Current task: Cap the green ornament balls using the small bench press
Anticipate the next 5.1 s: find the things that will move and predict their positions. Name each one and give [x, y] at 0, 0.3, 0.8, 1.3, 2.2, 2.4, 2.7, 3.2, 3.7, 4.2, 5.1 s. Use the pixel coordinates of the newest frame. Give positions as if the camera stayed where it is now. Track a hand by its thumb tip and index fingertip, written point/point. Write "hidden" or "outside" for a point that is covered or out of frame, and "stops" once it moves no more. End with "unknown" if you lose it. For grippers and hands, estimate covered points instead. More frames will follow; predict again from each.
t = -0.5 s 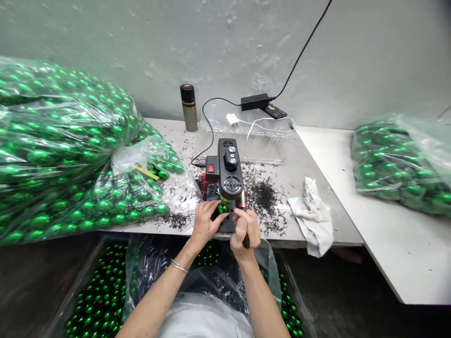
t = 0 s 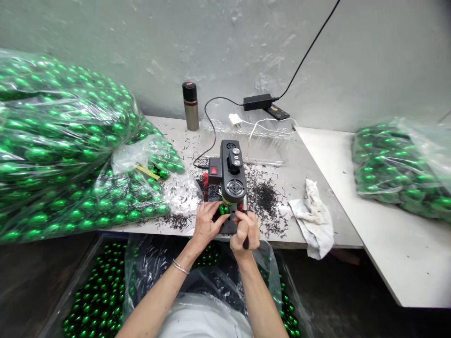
green ornament ball: [224, 209] [223, 214] [185, 282] hidden hidden hidden hidden hidden hidden hidden hidden
green ornament ball: hidden hidden hidden hidden [218, 210] [221, 214] [225, 212] [224, 210] [223, 212] [186, 288] hidden
black bench press lever: [245, 238] [254, 239] [253, 239] [252, 239] [251, 238] [250, 239] [250, 241] [248, 240] [255, 238] stops
left hand: [227, 213]/[224, 205] [224, 217]/[223, 207] [180, 185]/[182, 179] [186, 171]/[183, 165] [222, 211]/[221, 201] [224, 213]/[224, 203] [226, 212]/[224, 203] [227, 213]/[225, 204] [227, 215]/[225, 205] [175, 190]/[176, 181] [204, 197]/[207, 190]
right hand: [240, 224]/[236, 215] [249, 220]/[239, 211] [248, 219]/[239, 211] [247, 219]/[239, 211] [246, 221]/[237, 212] [246, 221]/[236, 213] [246, 221]/[236, 214] [244, 223]/[237, 214] [248, 220]/[239, 211] stops

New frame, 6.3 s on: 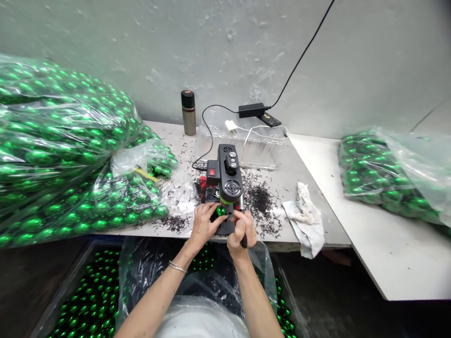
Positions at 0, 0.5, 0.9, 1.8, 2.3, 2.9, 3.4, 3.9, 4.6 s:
green ornament ball: hidden hidden hidden [160, 177] [206, 212] [220, 211] [221, 211] [222, 211] [219, 214]
black bench press lever: [243, 238] [254, 231] [253, 231] [255, 236] [253, 237] [253, 238] [252, 239] [245, 242] [244, 241]
left hand: [223, 214]/[221, 205] [220, 221]/[219, 210] [174, 195]/[173, 185] [171, 175]/[170, 173] [206, 206]/[205, 205] [221, 214]/[218, 205] [223, 213]/[222, 206] stops
right hand: [239, 223]/[234, 213] [247, 215]/[237, 206] [245, 212]/[238, 203] [248, 217]/[237, 215] [248, 221]/[237, 226] [247, 221]/[237, 227] [246, 223]/[236, 228] [242, 231]/[233, 231] [242, 228]/[232, 231]

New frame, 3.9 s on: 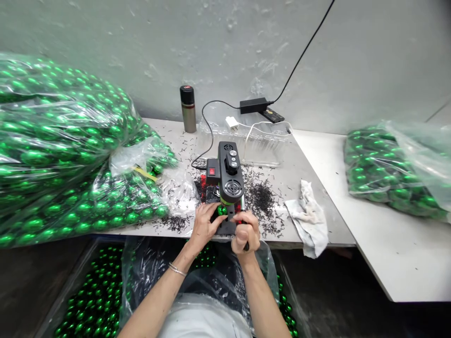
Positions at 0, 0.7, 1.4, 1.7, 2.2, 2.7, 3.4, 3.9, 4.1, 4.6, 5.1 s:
green ornament ball: [223, 210] [220, 213] [189, 293] hidden hidden hidden hidden hidden hidden hidden hidden
green ornament ball: hidden hidden hidden [167, 171] [214, 204] [222, 209] [222, 211] [222, 211] [221, 210] [217, 227] hidden
black bench press lever: [246, 243] [245, 243] [253, 238] [252, 239] [252, 240] [252, 241] [246, 243] [246, 243] [241, 241] [263, 236] [260, 228]
left hand: [224, 213]/[222, 204] [225, 212]/[222, 204] [159, 175]/[161, 169] [170, 173]/[169, 168] [215, 207]/[215, 199] [224, 213]/[223, 204] [224, 214]/[222, 204] [225, 214]/[223, 204] [224, 214]/[223, 204] [220, 233]/[218, 218] [141, 216]/[122, 207]
right hand: [243, 232]/[234, 232] [243, 228]/[233, 232] [247, 220]/[237, 228] [247, 221]/[237, 230] [245, 222]/[236, 227] [245, 223]/[236, 228] [244, 230]/[233, 233] [244, 230]/[234, 233] [242, 230]/[233, 233] [254, 210]/[245, 216] [164, 220]/[171, 202]

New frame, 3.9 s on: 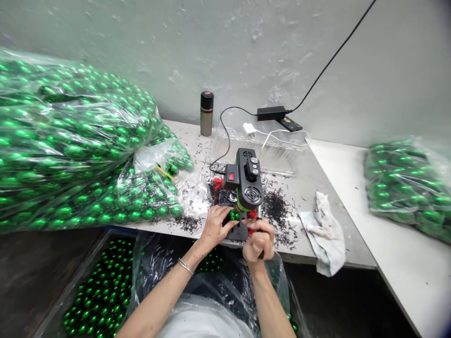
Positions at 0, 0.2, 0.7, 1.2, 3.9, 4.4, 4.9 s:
green ornament ball: [234, 216] [233, 215] [229, 232] hidden hidden hidden hidden
black bench press lever: [261, 252] [256, 249] [285, 246] [281, 237] stops
large clear bag of green balls: [76, 147] [76, 147] [76, 147] [76, 147] outside outside outside
left hand: [237, 220]/[235, 209] [237, 219]/[235, 209] [232, 238]/[231, 223] [158, 213]/[141, 203] [123, 175]/[117, 160] [120, 155]/[120, 160] [134, 146]/[139, 141]
right hand: [260, 238]/[248, 240] [257, 237]/[247, 240] [276, 219]/[264, 224] [181, 220]/[187, 203] [138, 159]/[145, 173] [136, 163]/[140, 170] [136, 162]/[137, 166]

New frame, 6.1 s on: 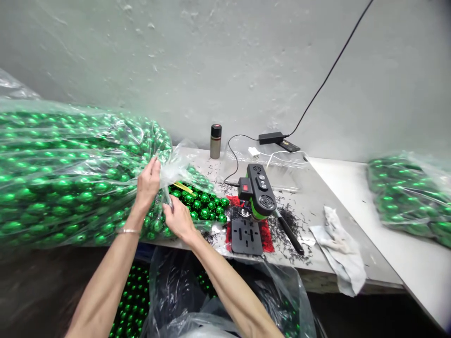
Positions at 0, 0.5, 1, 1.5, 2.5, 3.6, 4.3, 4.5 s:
green ornament ball: hidden hidden hidden [240, 227] [247, 230] [236, 266] hidden hidden
black bench press lever: [293, 239] [293, 239] [293, 239] [293, 239] [277, 256] [286, 253] stops
large clear bag of green balls: [81, 175] [146, 174] stops
left hand: [156, 162]/[158, 157] [224, 220]/[228, 215] [233, 225]/[231, 217] [244, 230]/[239, 223] [250, 234]/[246, 224] [232, 243]/[229, 228] [235, 230]/[231, 219] [238, 228]/[235, 220]
right hand: [163, 205]/[161, 197] [215, 264]/[204, 255] [282, 262]/[277, 250] [289, 264]/[281, 254] [272, 245]/[266, 251] [281, 233]/[271, 244] [278, 235]/[269, 243] [277, 235]/[269, 244]

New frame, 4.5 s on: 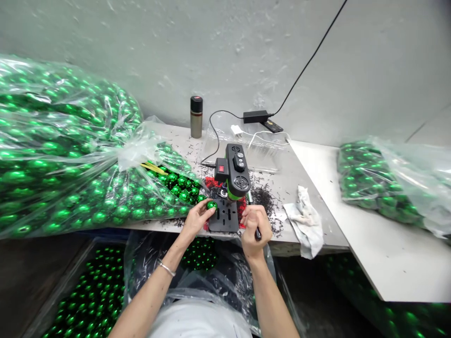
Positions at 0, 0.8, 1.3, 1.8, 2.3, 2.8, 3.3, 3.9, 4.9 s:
green ornament ball: [211, 206] [225, 208] [226, 209] [225, 209] [225, 208] [225, 209] [214, 234] hidden hidden
green ornament ball: hidden hidden hidden hidden hidden hidden hidden [207, 201] [222, 209]
black bench press lever: [257, 231] [257, 232] [258, 233] [251, 237] [251, 238] [255, 235] stops
left hand: [216, 209]/[214, 201] [226, 212]/[225, 203] [228, 213]/[226, 204] [229, 214]/[226, 204] [229, 215]/[226, 204] [228, 214]/[225, 205] [206, 202]/[206, 196] [208, 199]/[209, 192] [224, 212]/[222, 203]
right hand: [251, 214]/[243, 223] [251, 214]/[242, 226] [252, 215]/[244, 226] [248, 222]/[240, 230] [248, 227]/[239, 232] [251, 218]/[244, 228] [253, 215]/[242, 224] [251, 216]/[242, 227] [250, 217]/[241, 226]

